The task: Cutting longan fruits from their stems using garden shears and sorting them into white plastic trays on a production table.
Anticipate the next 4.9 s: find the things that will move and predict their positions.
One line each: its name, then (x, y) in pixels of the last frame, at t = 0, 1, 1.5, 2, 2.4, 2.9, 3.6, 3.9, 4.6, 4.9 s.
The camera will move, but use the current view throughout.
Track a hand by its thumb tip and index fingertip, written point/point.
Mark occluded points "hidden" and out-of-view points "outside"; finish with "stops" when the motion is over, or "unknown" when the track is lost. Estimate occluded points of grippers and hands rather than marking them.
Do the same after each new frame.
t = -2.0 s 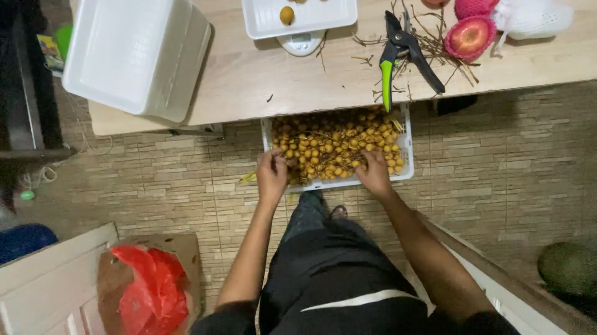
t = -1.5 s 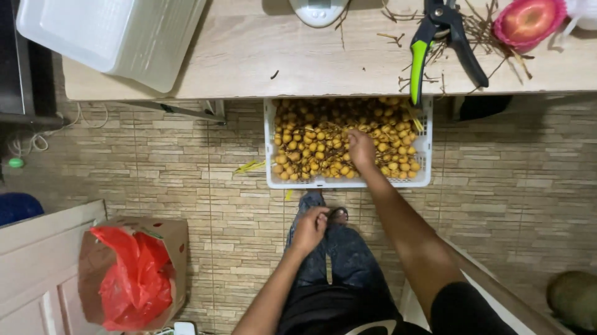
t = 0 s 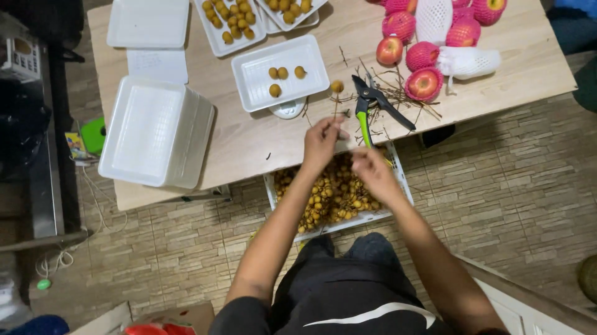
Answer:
green and black garden shears: (371, 102) (386, 126) (375, 118) (368, 123) (381, 121) (381, 147) (373, 152) (371, 148) (360, 145) (361, 143)
forked longan stem: (335, 116) (330, 101) (336, 104) (330, 110) (310, 105) (298, 122) (304, 122) (307, 123) (300, 128) (299, 129)
longan fruit: (337, 87) (350, 85) (352, 89) (354, 93) stops
longan fruit: hidden hidden hidden hidden (346, 125) (340, 120) (349, 111) (352, 112) stops
left hand: (341, 125)/(347, 119) (339, 90)/(339, 89) (345, 95)/(347, 95) (340, 107)/(340, 105) (342, 142)/(333, 122) (336, 135)/(330, 128) (338, 121)/(337, 119) (340, 123)/(339, 122) (331, 129)/(333, 127) (331, 128)/(331, 126)
right hand: (353, 161)/(352, 148) (400, 133)/(381, 123) (385, 126)/(372, 119) (372, 129)/(366, 122) (394, 133)/(378, 122) (397, 163)/(378, 147) (387, 163)/(371, 149) (384, 158)/(367, 148) (368, 153)/(360, 144) (370, 151)/(362, 142)

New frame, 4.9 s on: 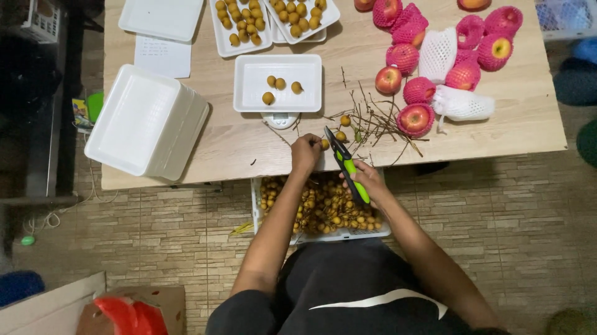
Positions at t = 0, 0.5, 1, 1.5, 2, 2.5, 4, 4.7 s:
green and black garden shears: (345, 165) (346, 176) (349, 166) (344, 159) (374, 123) (367, 119) (375, 127) (375, 127)
forked longan stem: (290, 139) (285, 151) (292, 155) (289, 152) (284, 150) stops
left hand: (320, 144)/(321, 141) (319, 140)/(319, 134) (329, 145)/(328, 140) (321, 139)/(320, 135) (345, 150)/(340, 134) (347, 124)/(342, 118) unknown
right hand: (351, 175)/(346, 163) (356, 189)/(344, 173) (362, 175)/(345, 168) (352, 166)/(344, 162) (366, 147)/(388, 120) (357, 150)/(383, 122) (341, 166)/(366, 140) (316, 214)/(327, 193)

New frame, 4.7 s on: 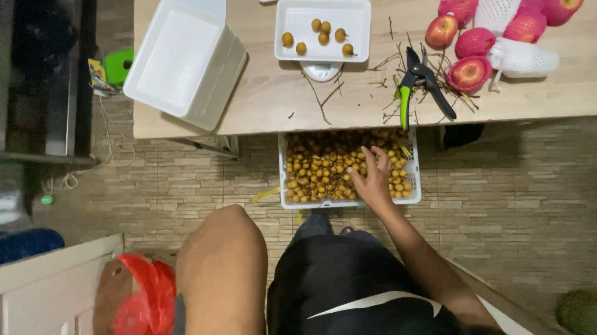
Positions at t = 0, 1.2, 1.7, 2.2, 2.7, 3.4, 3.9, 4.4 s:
left hand: (300, 94)/(297, 133) (345, 175)/(346, 175) (324, 187)/(322, 186) (330, 182)/(316, 171) (344, 170)/(320, 159) (352, 172)/(333, 156) (351, 179)/(334, 160) (348, 179)/(334, 159)
right hand: (350, 170)/(363, 149) (379, 178)/(383, 169) (367, 170)/(383, 165) (369, 180)/(377, 168) (350, 158)/(367, 156) (355, 155)/(367, 164) (347, 157)/(357, 160) (346, 166)/(357, 162)

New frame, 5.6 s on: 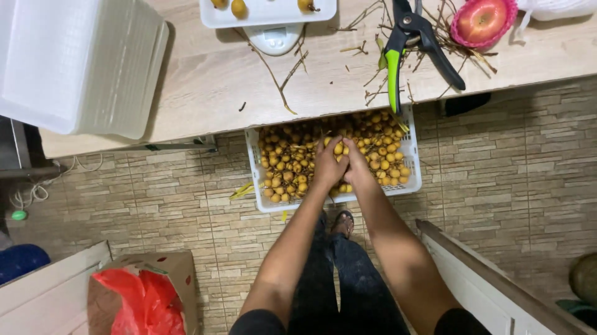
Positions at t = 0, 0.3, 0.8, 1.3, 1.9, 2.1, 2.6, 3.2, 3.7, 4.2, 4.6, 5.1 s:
white plastic tray with a few longans: (269, 9) (269, 9) (269, 9) (269, 9) (269, 9) (269, 9) (269, 9) (269, 9) (269, 9) (269, 9) outside outside
bunch of longans on stems: (340, 151) (340, 146) (344, 150) (361, 163) (356, 199) (373, 196) outside outside outside (354, 14) (343, 33) (346, 29)
left hand: (347, 152)/(341, 133) (348, 152)/(344, 131) (353, 160)/(345, 137) (376, 179)/(362, 147) (376, 216)/(349, 172) (411, 225)/(379, 169) (456, 29)/outside outside (370, 40)/(358, 5) (356, 72)/(357, 38) (272, 33)/(266, 38) (271, 2)/(273, 17)
right hand: (340, 134)/(341, 144) (347, 133)/(349, 143) (347, 137)/(351, 146) (364, 142)/(366, 143) (361, 164)/(356, 155) (386, 147)/(374, 133) outside outside (353, 1)/(360, 0) (365, 9)/(367, 2) outside outside

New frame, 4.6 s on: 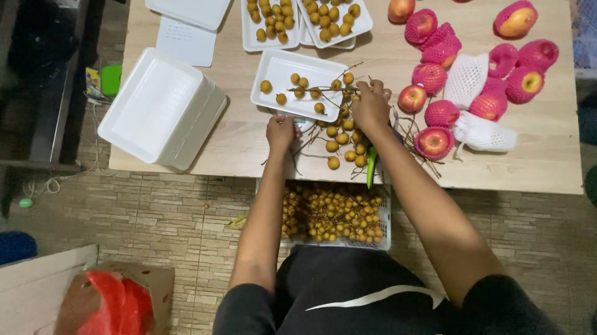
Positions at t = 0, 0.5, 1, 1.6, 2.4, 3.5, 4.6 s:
green and black garden shears: (375, 156) (375, 156) (375, 156) (382, 141) (391, 144) (359, 198) (344, 198)
bunch of longans on stems: (345, 128) (348, 126) (355, 123) (366, 121) (366, 114) (364, 120) (364, 120)
left hand: (298, 118)/(293, 118) (302, 101)/(301, 107) (309, 100)/(306, 109) (352, 125)/(343, 114) (367, 127)/(364, 121) (323, 166)/(319, 155) (325, 161)/(325, 162)
right hand: (357, 101)/(359, 88) (372, 94)/(366, 91) (382, 118)/(378, 104) (383, 140)/(391, 129) (378, 161)/(387, 151) (362, 224)/(357, 194) (343, 212)/(342, 189)

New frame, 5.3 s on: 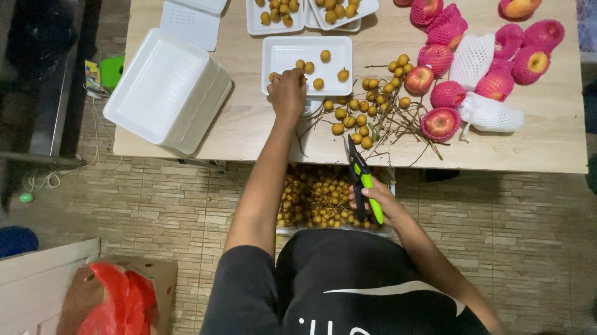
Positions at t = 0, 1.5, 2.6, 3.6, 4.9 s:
green and black garden shears: (361, 175) (361, 173) (369, 168) (349, 178) (364, 172)
longan fruit: (338, 129) (341, 141) (324, 63) stops
longan fruit: (340, 114) (340, 114) (340, 112) (328, 124) (319, 81)
left hand: (302, 87)/(302, 75) (346, 146)/(341, 131) (339, 98)/(337, 90) (331, 128)/(325, 119) (333, 88)/(322, 75)

